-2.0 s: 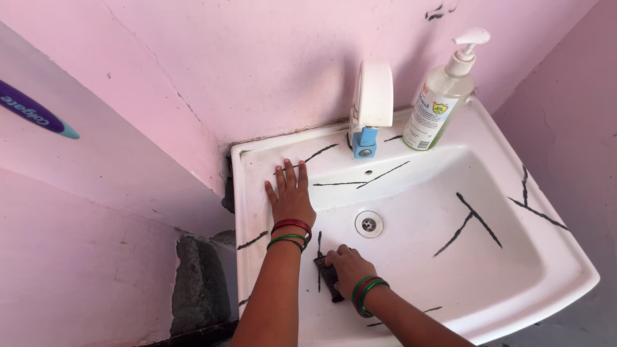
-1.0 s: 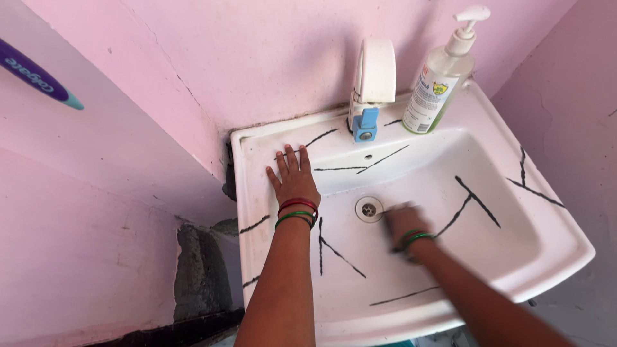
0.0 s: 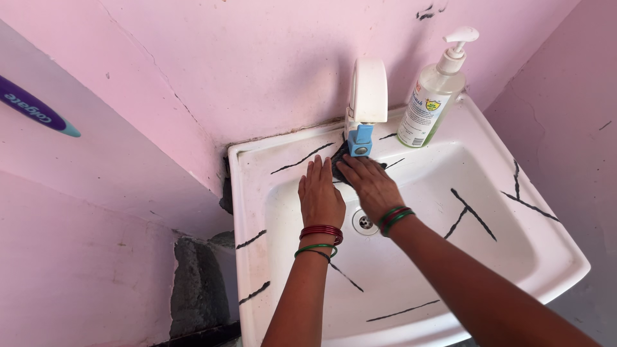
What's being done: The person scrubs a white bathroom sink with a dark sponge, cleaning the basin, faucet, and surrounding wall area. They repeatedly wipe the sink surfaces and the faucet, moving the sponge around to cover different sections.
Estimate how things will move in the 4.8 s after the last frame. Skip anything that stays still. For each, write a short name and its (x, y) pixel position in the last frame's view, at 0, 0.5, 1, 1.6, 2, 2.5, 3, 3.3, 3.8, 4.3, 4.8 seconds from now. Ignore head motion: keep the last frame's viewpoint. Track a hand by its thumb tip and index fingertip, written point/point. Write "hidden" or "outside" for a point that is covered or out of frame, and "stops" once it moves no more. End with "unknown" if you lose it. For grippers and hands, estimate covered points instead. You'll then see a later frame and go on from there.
dark scrubbing sponge: (342, 162) (344, 153) (371, 204) (370, 209) (373, 182) (357, 183) (372, 177) (362, 184) (365, 154) (363, 153) (358, 149)
left hand: (330, 186)/(327, 158) (340, 177)/(337, 154) (343, 163)/(342, 138) (361, 141)/(358, 135) (356, 140)/(358, 134) (353, 143)/(356, 135) (360, 140)/(358, 134) (363, 133)/(357, 137) (351, 125)/(353, 143) (344, 121)/(354, 140) (330, 118)/(352, 140)
right hand: (363, 183)/(343, 162) (350, 195)/(340, 167) (385, 188)/(389, 176) (377, 222)/(375, 200) (378, 202)/(369, 173) (353, 194)/(365, 171) (380, 194)/(369, 172) (362, 178)/(373, 169) (365, 149)/(380, 144) (362, 148)/(381, 142) (358, 160)/(363, 150)

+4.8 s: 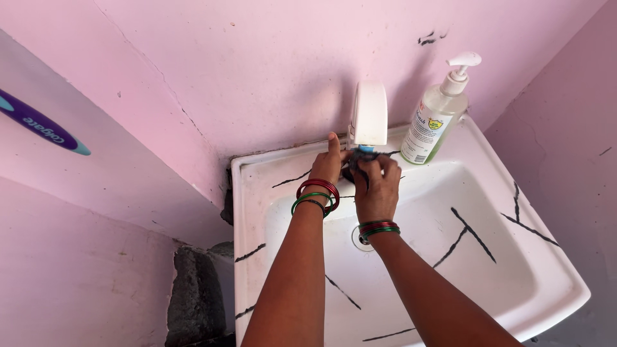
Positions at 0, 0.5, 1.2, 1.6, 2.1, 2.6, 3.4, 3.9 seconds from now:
left hand: (330, 133)/(352, 154) (326, 129)/(353, 151) (325, 133)/(352, 155) (317, 134)/(349, 152) (318, 132)/(348, 149) (314, 135)/(354, 146) stops

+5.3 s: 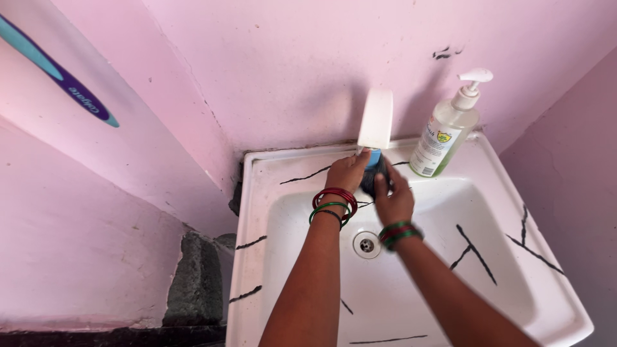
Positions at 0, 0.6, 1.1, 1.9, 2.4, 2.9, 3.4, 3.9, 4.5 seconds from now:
dark scrubbing sponge: (375, 177) (376, 176) (381, 169) (421, 114) (372, 93) (391, 96) (395, 128) (390, 114) (376, 99)
white curved faucet spout: (376, 119) (376, 119) (376, 119) (389, 121) (401, 121) (400, 120) (391, 99) (394, 100) (396, 121)
left hand: (370, 148)/(366, 161) (366, 149)/(363, 159) (365, 151)/(363, 165) (359, 97)/(373, 105) (352, 105)/(398, 105) (351, 101)/(400, 105) (342, 110)/(399, 110) (340, 98)/(405, 107) (340, 105)/(403, 108)
right hand: (379, 178)/(386, 160) (384, 169)/(384, 157) (384, 147)/(377, 141) (439, 102)/(417, 88) (377, 73)/(369, 89) (385, 97)/(378, 86) (392, 133)/(390, 112) (391, 118)/(384, 100) (378, 96)/(372, 93)

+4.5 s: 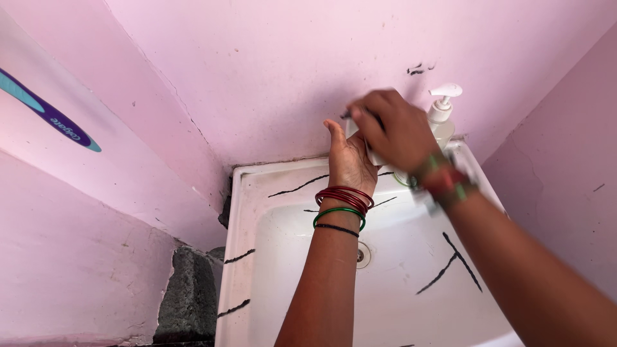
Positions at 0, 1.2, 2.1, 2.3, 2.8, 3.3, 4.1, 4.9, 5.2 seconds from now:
dark scrubbing sponge: (355, 115) (343, 107) (363, 100) (367, 125) (374, 176) (373, 173) (371, 182) hidden hidden
white curved faucet spout: (368, 137) (375, 131) (378, 123) (376, 126) stops
left hand: (323, 120)/(384, 121) (319, 131)/(343, 136) (403, 125)/(342, 110) (405, 131)/(346, 108) (400, 132)/(357, 112) (399, 132)/(346, 109) (356, 116)/(356, 112) (351, 157)/(347, 151) (351, 158)/(347, 153)
right hand: (356, 112)/(351, 109) (340, 96)/(344, 104) (367, 94)/(359, 95) (384, 130)/(377, 131) (368, 151)/(368, 140) (362, 150)/(363, 130) (364, 154)/(376, 148) stops

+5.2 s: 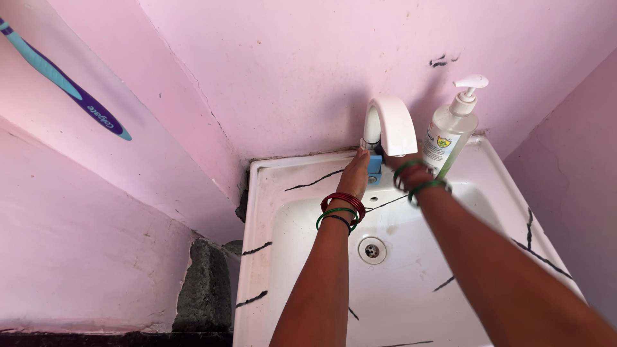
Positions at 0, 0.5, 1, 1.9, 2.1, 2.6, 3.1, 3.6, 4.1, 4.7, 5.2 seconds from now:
dark scrubbing sponge: hidden hidden (389, 173) (386, 180) (390, 182) (382, 181) (390, 177) (386, 176) (380, 181) (385, 195) (357, 206)
left hand: (366, 153)/(361, 148) (363, 147)/(364, 152) (354, 146)/(362, 152) (349, 146)/(362, 150) (350, 147)/(364, 149) (351, 147)/(366, 151) (349, 145)/(363, 151) (349, 146)/(363, 150) (346, 147)/(362, 149) (357, 156)/(363, 164) (348, 190)/(336, 199)
right hand: (379, 149)/(385, 140) (380, 139)/(386, 137) (387, 165)/(384, 157) (391, 173)/(389, 163) (390, 164)/(389, 158) (387, 171)/(388, 160) (385, 186)/(385, 168) (385, 184)/(384, 171) (384, 172)/(384, 161) (394, 180)/(394, 169) (390, 196)/(381, 196)

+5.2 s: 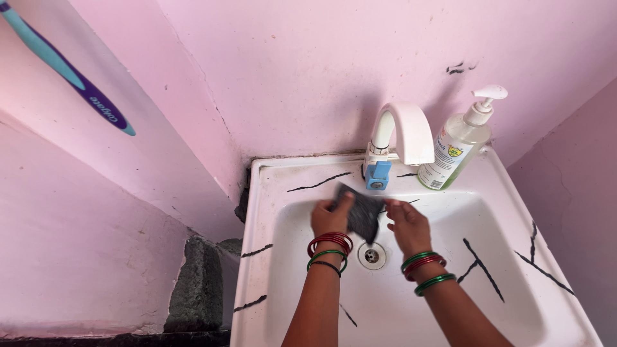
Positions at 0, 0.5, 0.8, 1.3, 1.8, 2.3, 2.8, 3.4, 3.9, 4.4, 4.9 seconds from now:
dark scrubbing sponge: (360, 211) (327, 163) (367, 173) (365, 179) (364, 173) (363, 161) (363, 157) (364, 166) (373, 163) (366, 165) (370, 143)
left hand: (351, 193)/(338, 203) (323, 164)/(317, 169) (371, 185)/(363, 176) (365, 182)/(362, 169) (361, 178)/(362, 167) (362, 166)/(362, 158) (362, 162)/(363, 156) (362, 176)/(361, 165) (367, 174)/(367, 157) (358, 171)/(359, 160) (366, 148)/(365, 139)
right hand: (394, 203)/(384, 202) (388, 175)/(386, 159) (388, 174)/(386, 156) (387, 174)/(386, 156) (385, 172)/(385, 154) (387, 174)/(386, 156) stops

